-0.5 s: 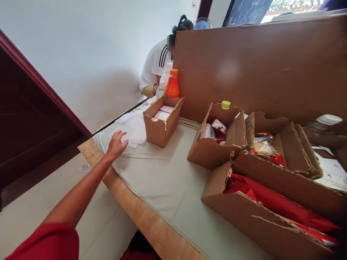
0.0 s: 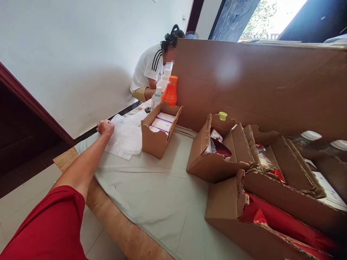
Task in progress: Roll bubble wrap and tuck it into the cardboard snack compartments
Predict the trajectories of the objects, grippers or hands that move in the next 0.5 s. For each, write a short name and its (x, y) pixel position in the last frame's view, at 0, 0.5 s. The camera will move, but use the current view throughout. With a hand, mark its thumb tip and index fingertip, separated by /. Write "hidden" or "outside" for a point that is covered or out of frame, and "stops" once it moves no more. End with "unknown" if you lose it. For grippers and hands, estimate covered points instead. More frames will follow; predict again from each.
bubble wrap sheet: (114, 125) (163, 212)
left hand: (113, 122)/(112, 123) (156, 237)/(163, 239)

